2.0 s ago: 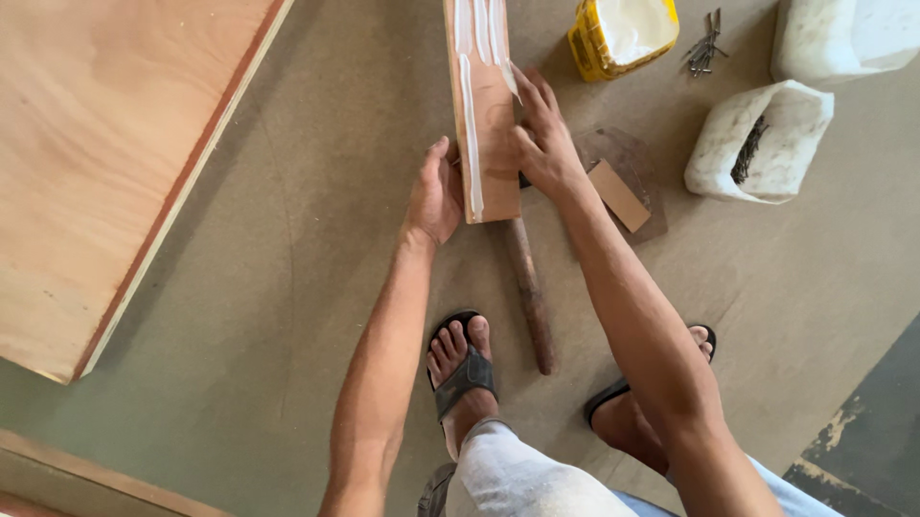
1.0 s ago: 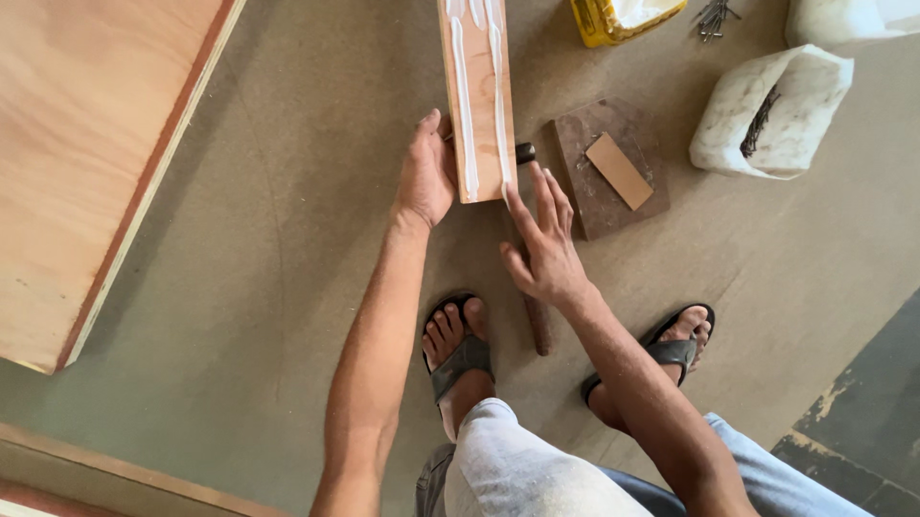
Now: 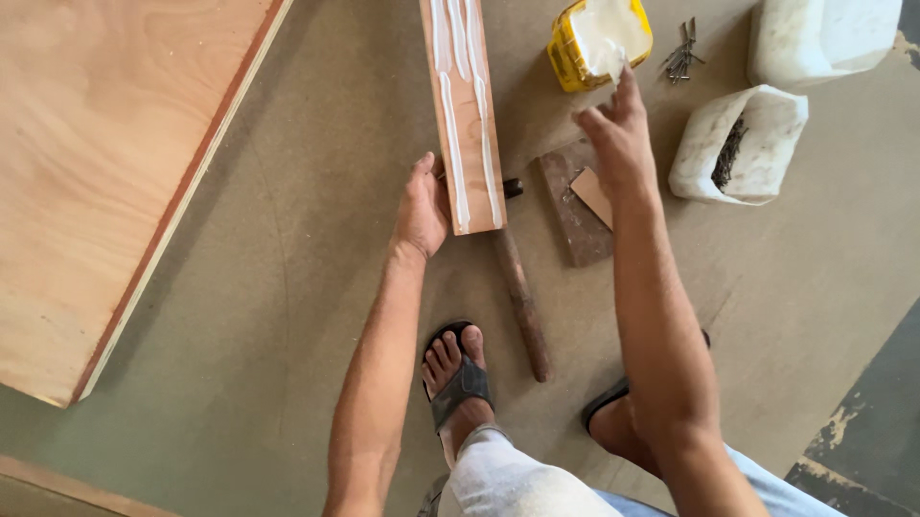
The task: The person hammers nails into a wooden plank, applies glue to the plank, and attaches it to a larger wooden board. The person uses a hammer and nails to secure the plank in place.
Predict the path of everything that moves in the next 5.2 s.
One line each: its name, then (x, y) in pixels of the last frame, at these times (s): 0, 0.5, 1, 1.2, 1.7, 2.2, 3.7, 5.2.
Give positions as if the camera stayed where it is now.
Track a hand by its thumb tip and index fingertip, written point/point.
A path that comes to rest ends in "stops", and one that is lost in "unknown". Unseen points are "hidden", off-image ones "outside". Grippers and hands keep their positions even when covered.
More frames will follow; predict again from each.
long plywood plank: (464, 101) (458, 107) (457, 116) (459, 121) (462, 135) (458, 133) (364, 139) (362, 171)
left hand: (426, 152)/(462, 144) (421, 154)/(462, 147) (422, 156)/(464, 147) (421, 159)/(460, 146) (422, 161)/(460, 151) (416, 161)/(454, 149) (306, 275)/(357, 276) (340, 270)/(282, 239)
right hand: (581, 112)/(620, 48) (506, 158)/(498, 97) (473, 182)/(465, 119) (470, 222)/(471, 155) (471, 287)/(478, 223) (489, 245)/(476, 194) (452, 173)/(461, 97) (313, 214)/(264, 136)

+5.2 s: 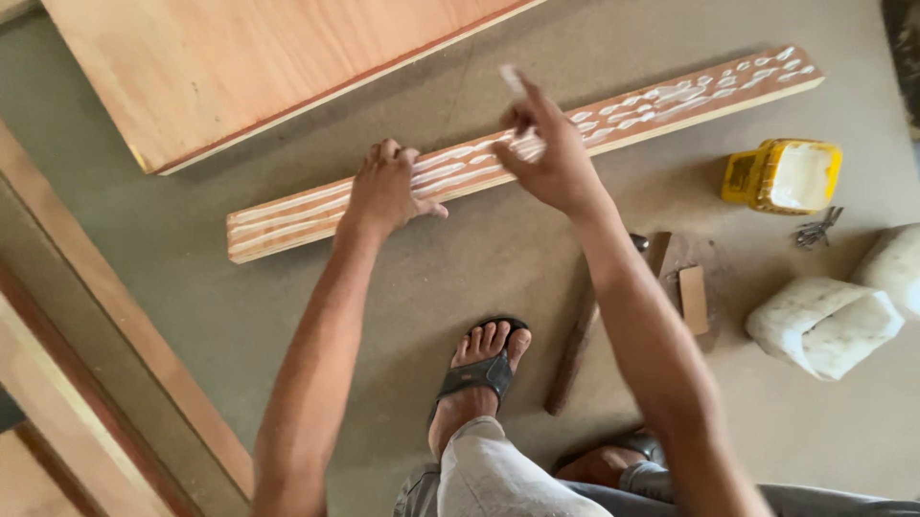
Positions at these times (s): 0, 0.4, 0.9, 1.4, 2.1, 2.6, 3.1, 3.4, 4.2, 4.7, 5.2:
right hand: (493, 160)/(515, 73) (538, 194)/(561, 115) (550, 186)/(574, 110) (573, 167)/(591, 86) (614, 200)/(584, 120) (581, 188)/(564, 126) (573, 196)/(605, 128) (582, 185)/(602, 128) (586, 161)/(624, 92) (585, 180)/(626, 121) (494, 229)/(484, 175)

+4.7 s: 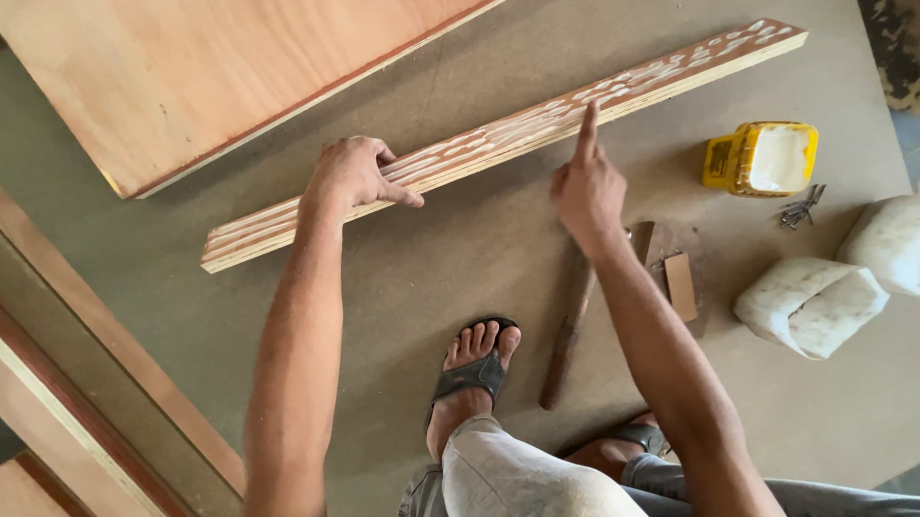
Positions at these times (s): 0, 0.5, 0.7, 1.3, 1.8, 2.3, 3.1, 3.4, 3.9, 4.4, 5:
long plywood plank: (506, 141) (510, 135) (506, 138) (506, 139) (509, 141) (507, 135) (514, 135) (510, 140) (399, 173) (307, 215) (442, 55)
left hand: (417, 210)/(390, 168) (418, 211)/(392, 168) (419, 212)/(392, 169) (421, 214)/(393, 169) (421, 214)/(395, 169) (420, 211)/(395, 166) (424, 212)/(392, 161) (425, 213)/(390, 158) (326, 241)/(291, 191) (210, 297)/(170, 282) (157, 235)/(20, 277)
right hand: (564, 169)/(601, 108) (475, 224)/(461, 169) (534, 185)/(560, 112) (470, 213)/(461, 151) (533, 189)/(537, 117) (516, 206)/(504, 137) (452, 236)/(457, 176) (509, 198)/(507, 150) (486, 106)/(512, 104) (400, 198)/(421, 170) (432, 120)/(438, 15)

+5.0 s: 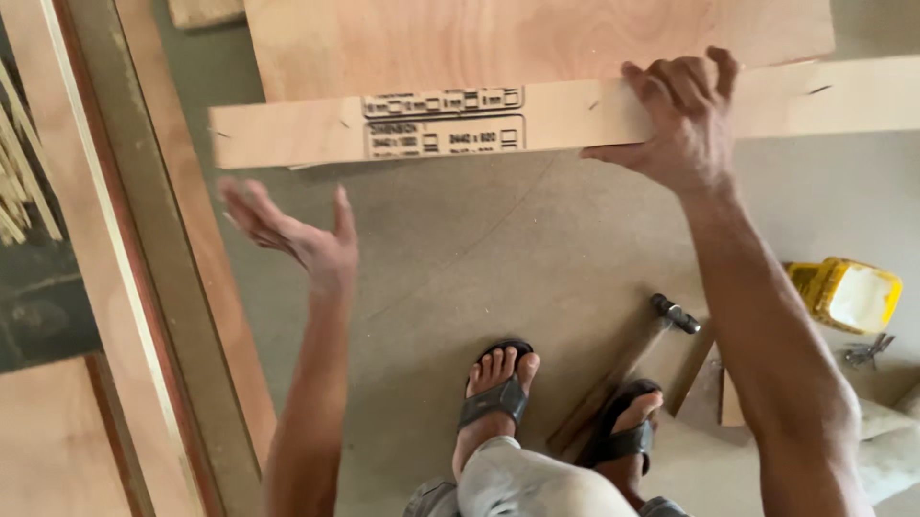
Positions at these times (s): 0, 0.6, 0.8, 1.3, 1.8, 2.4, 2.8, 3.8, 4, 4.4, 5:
long plywood plank: (589, 115) (534, 96) (529, 99) (531, 101) (524, 106) (519, 106) (531, 100) (478, 118) stops
ball-peen hammer with wooden handle: (628, 368) (628, 368) (628, 368) (628, 368) (628, 368) (628, 368) (628, 368) (628, 368) (628, 368) (628, 368) (717, 291)
dark brown wooden block: (710, 385) (710, 385) (710, 385) (710, 385) (710, 385) (710, 385) (710, 385) (710, 385) (710, 385) (919, 333) outside
small tan wood piece: (732, 398) (732, 398) (732, 398) (732, 398) (732, 398) (732, 398) (732, 398) (732, 398) (732, 398) (894, 333) outside
left hand: (341, 189)/(248, 187) (283, 202)/(231, 171) (284, 207)/(243, 174) (283, 203)/(249, 175) (292, 201)/(258, 177) (293, 203)/(262, 188) (298, 210)/(267, 196) (316, 267)/(283, 256) (392, 283)/(365, 269) (400, 350)/(380, 336) (336, 303)/(320, 294)
right hand: (590, 158)/(632, 75) (596, 119)/(630, 49) (585, 123)/(618, 53) (582, 128)/(610, 57) (580, 131)/(608, 62) (579, 127)/(603, 60) (574, 127)/(594, 55) outside (904, 388)/outside (840, 372)/outside (757, 311)/(839, 294)

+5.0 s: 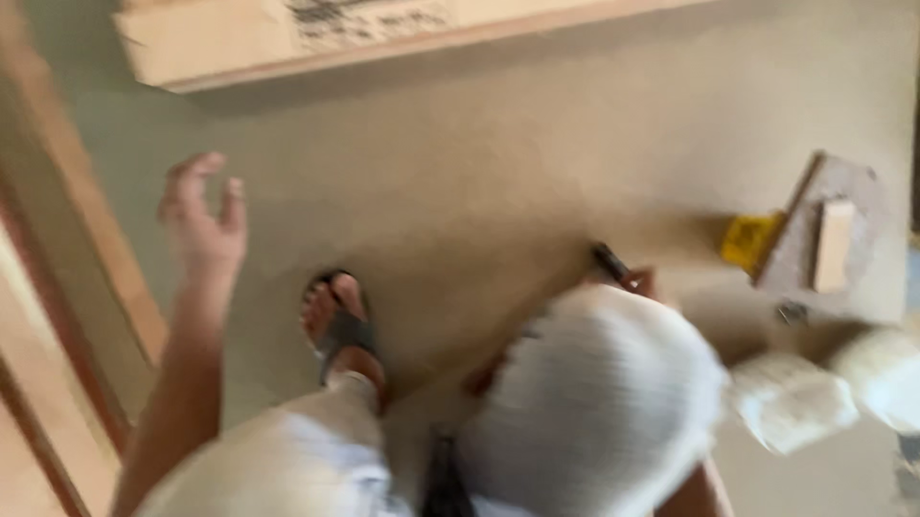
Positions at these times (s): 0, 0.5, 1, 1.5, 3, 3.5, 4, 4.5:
ball-peen hammer with wooden handle: (615, 273) (624, 167) (453, 168) (432, 160) (406, 65) (355, 46) (356, 33) (362, 49)
left hand: (236, 179)/(219, 162) (242, 94)/(204, 72) (213, 104)/(180, 64) (203, 65)/(168, 41) (248, 45)/(231, 28) (246, 45)/(230, 29) (251, 49)/(231, 42) (248, 49)/(228, 39)
right hand: (645, 277)/(710, 268) (578, 130)/(601, 94) (386, 178)/(399, 181) (353, 162)/(363, 169) (354, 93)/(368, 85) (306, 60)/(322, 50) (293, 55)/(309, 34) (314, 66)/(328, 47)

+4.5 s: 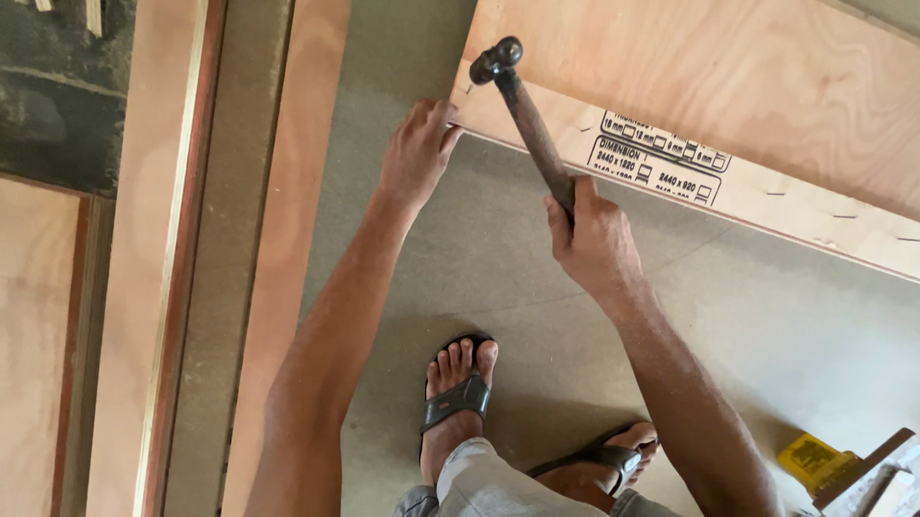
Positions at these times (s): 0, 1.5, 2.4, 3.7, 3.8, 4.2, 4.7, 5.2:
ball-peen hammer with wooden handle: (539, 144) (574, 146) (539, 126) (611, 186) (602, 190) (538, 226) (540, 231) (620, 166)
left hand: (461, 129)/(449, 114) (456, 129)/(447, 121) (447, 126)/(438, 120) (446, 114)/(469, 51) (433, 119)/(469, 73) (560, 178)/(555, 124) (556, 177)/(551, 124) (461, 128)/(452, 54)
right hand: (551, 202)/(571, 189) (563, 212)/(585, 199) (542, 201)/(566, 186) (607, 211)/(629, 200) (601, 215)/(625, 200) (514, 239)/(513, 193) (505, 243)/(498, 205) (599, 189)/(614, 178)

